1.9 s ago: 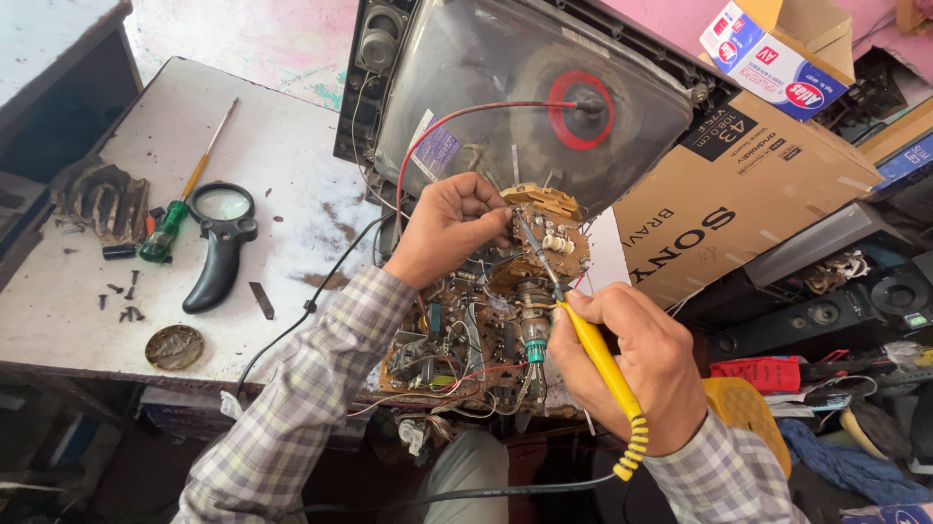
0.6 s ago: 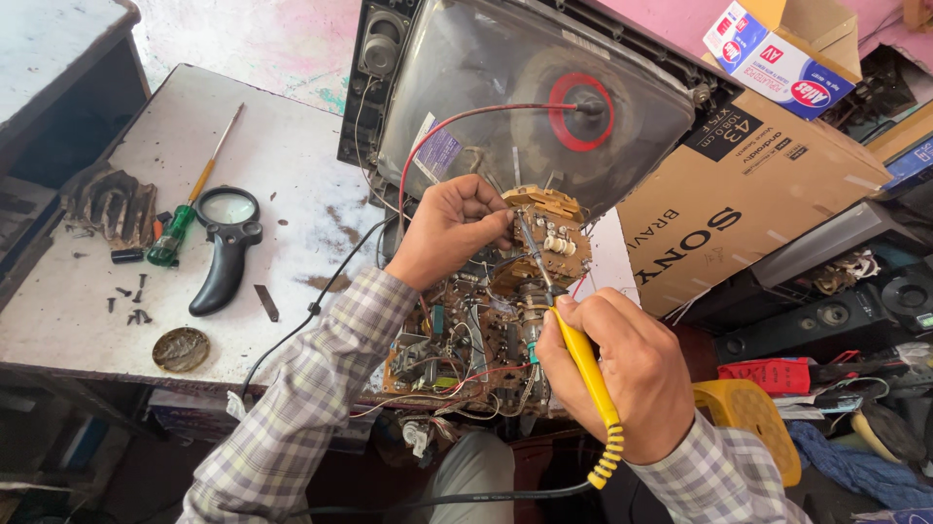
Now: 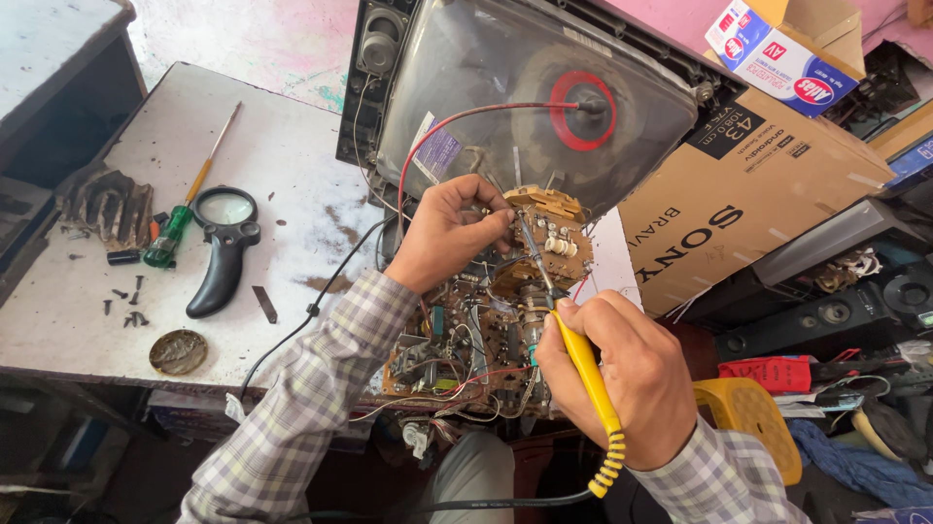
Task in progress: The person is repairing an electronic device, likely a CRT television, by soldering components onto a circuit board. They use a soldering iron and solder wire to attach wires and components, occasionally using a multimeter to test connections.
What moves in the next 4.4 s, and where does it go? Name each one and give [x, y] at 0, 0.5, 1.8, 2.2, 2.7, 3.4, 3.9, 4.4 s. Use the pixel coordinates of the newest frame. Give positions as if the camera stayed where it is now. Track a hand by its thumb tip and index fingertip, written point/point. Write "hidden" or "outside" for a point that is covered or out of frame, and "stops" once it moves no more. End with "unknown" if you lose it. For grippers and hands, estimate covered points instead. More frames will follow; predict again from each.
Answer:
yellow soldering iron: [576, 344] [578, 346] [654, 384] [677, 413] [705, 444] [669, 419] [699, 480] [743, 508]
thin white wire: [385, 405] [385, 405] [385, 405] [385, 405] [385, 405] [385, 405] [405, 404] [453, 442]
thin blue wire: [487, 274] [487, 274] [490, 271] [489, 272] hidden hidden [502, 292] [502, 292]
left hand: [508, 213]/[503, 213] [509, 216]/[504, 214] [506, 217]/[503, 214] [504, 219]/[503, 215] [475, 226]/[474, 219] [168, 463]/[160, 461] [348, 425]/[354, 407] [438, 503]/[456, 503]
right hand: [549, 325]/[572, 324] [552, 327]/[572, 324] [643, 370]/[662, 362] [669, 399]/[689, 393] [709, 441]/[727, 445] [672, 450]/[657, 462] [712, 511]/[700, 499] outside

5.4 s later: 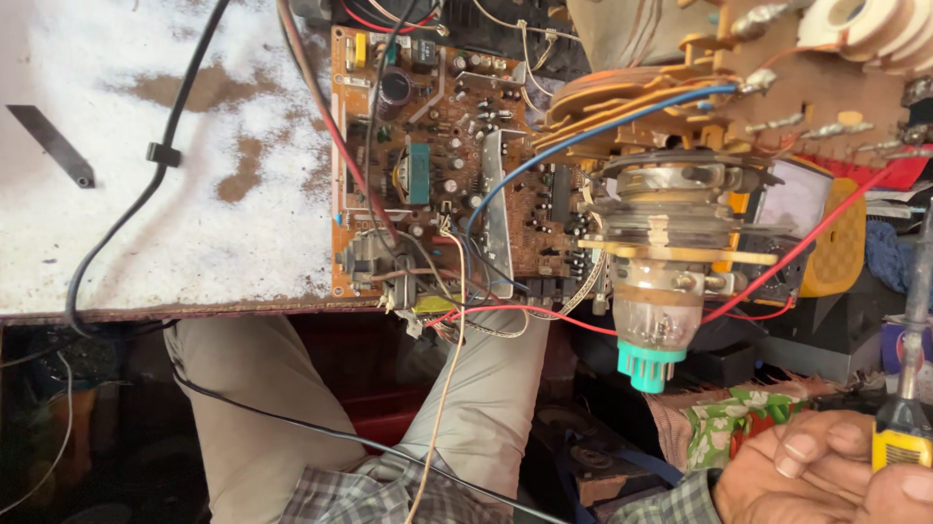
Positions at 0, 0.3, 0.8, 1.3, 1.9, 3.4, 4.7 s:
yellow soldering iron: [904, 437] [901, 441] [903, 440] [904, 444] [861, 466] [63, 208] [169, 372]
small flat metal blade: [51, 146] [51, 146] [51, 146] [51, 146] [51, 146] [45, 134] [171, 332]
thin white wire: [445, 386] [450, 382] [445, 381] [416, 413] [282, 493] [149, 416] [185, 420]
left hand: [550, 474]/[567, 479] [553, 474]/[570, 476] [541, 470]/[559, 468] [517, 477]/[541, 471] [21, 422]/[49, 372] [29, 379]/[29, 360] [112, 372]/[118, 334]
right hand: [896, 497]/[858, 462] [881, 505]/[871, 465] [873, 497]/[877, 458] [932, 480]/[909, 480] [884, 501]/[888, 500] [11, 230]/outside [103, 389]/[100, 375]

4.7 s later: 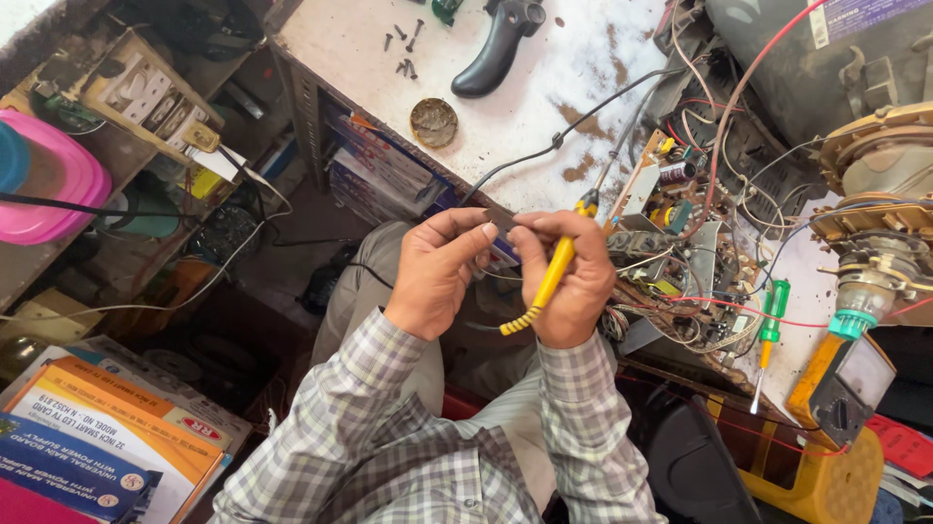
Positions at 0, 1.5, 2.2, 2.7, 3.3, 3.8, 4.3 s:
yellow soldering iron: [571, 236] [578, 242] [585, 247] [601, 254] [585, 253] [599, 254] [581, 254]
small flat metal blade: [506, 230] [509, 242] [516, 238] [523, 267] [519, 245] [521, 270] [509, 257]
left hand: [485, 231]/[491, 215] [492, 240]/[496, 228] [494, 247]/[507, 227] [494, 239]/[495, 230] [501, 247]/[508, 233] [499, 246]/[502, 227] [494, 243]/[502, 237]
right hand: [518, 230]/[541, 220] [521, 244]/[545, 253] [529, 248]/[551, 257] [536, 253]/[568, 267] [526, 257]/[545, 260] [537, 253]/[566, 268] [521, 258]/[545, 268]

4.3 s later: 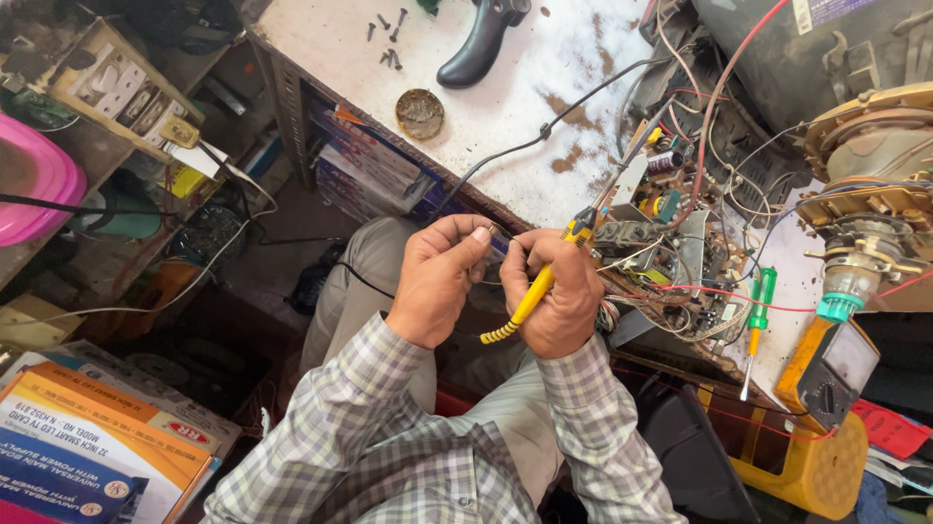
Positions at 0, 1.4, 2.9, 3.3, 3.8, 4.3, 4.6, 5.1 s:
yellow soldering iron: [570, 240] [476, 103] [562, 192] [559, 194] [530, 121] [600, 251] [561, 297] [553, 296]
round flux tin: [420, 114] [420, 114] [495, 184] [491, 184] [475, 132] stops
small flat metal blade: [499, 245] hidden [512, 115] stops
thin white wire: [493, 284] [591, 230] [618, 247] [614, 246] [610, 244] [517, 226] [532, 234] [537, 235]
left hand: [483, 233]/[491, 227] [429, 180]/[434, 182] [470, 167]/[462, 166] [466, 163]/[458, 164] [449, 179]/[444, 179] [452, 187]/[455, 181] stops
right hand: [510, 246]/[535, 255] [407, 137]/[452, 107] [478, 214]/[527, 198] [476, 213]/[524, 198] [464, 157]/[502, 130] [601, 269]/[607, 245] [565, 295]/[567, 284] [557, 293]/[557, 283]

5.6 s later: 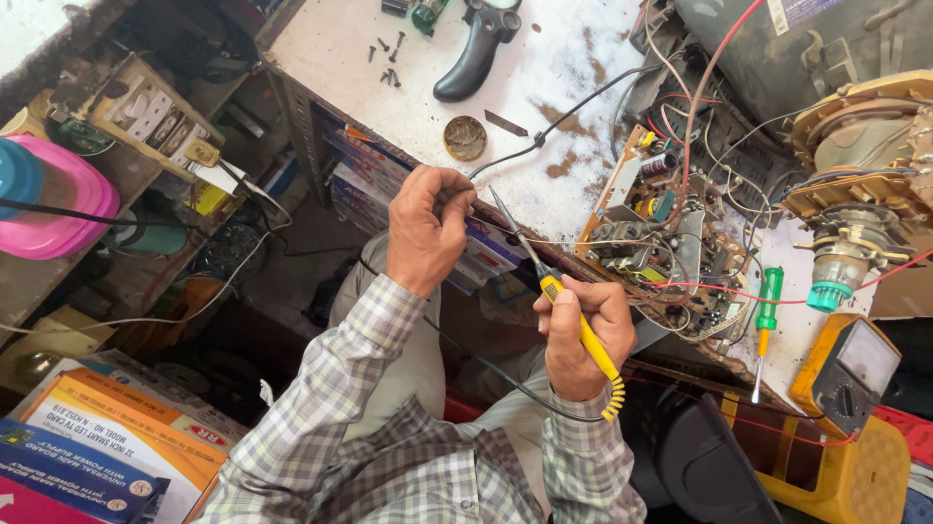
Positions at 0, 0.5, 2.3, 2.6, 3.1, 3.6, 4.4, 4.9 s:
yellow soldering iron: [560, 297] [565, 298] hidden [545, 283] [536, 285] [539, 283] [532, 287] [557, 220]
thin white wire: [542, 242] [542, 248] [543, 249] [543, 249] [544, 248] [544, 249] [544, 248] [510, 241]

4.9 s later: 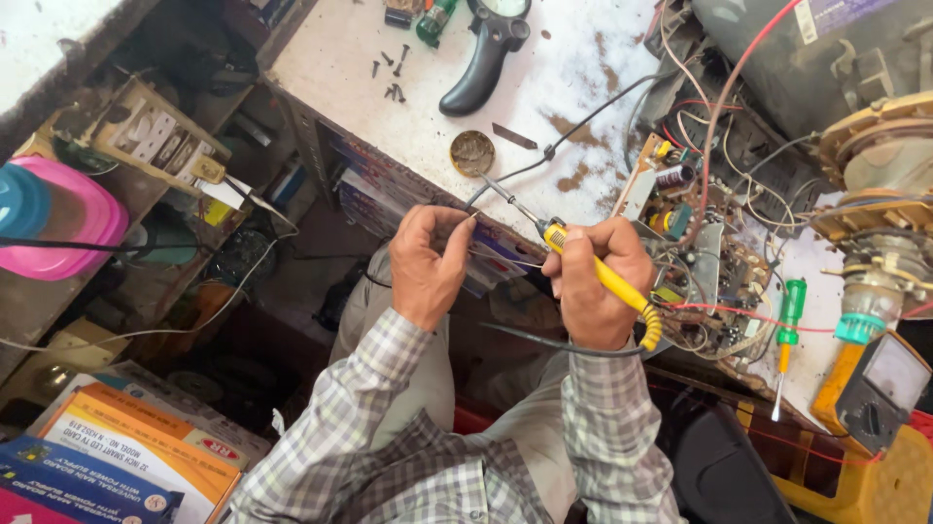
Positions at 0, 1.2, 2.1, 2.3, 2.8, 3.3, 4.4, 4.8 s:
yellow soldering iron: [566, 245] [574, 291] [555, 306] [554, 308] [595, 316] [604, 316] [758, 474] outside
thin white wire: [518, 263] [534, 264] [553, 268] [555, 268] [569, 265] [544, 249] [643, 308] [920, 419]
left hand: [469, 220]/[462, 222] [471, 220]/[464, 221] [472, 222]/[463, 225] [472, 222]/[464, 225] [458, 179]/[448, 183] [471, 145]/[470, 147] [622, 234]/[627, 228] outside
right hand: [575, 231]/[573, 247] [587, 274]/[585, 280] [562, 298]/[563, 297] [562, 300]/[562, 299] [608, 312]/[605, 312] [618, 313]/[614, 312] [797, 499]/[787, 468] outside

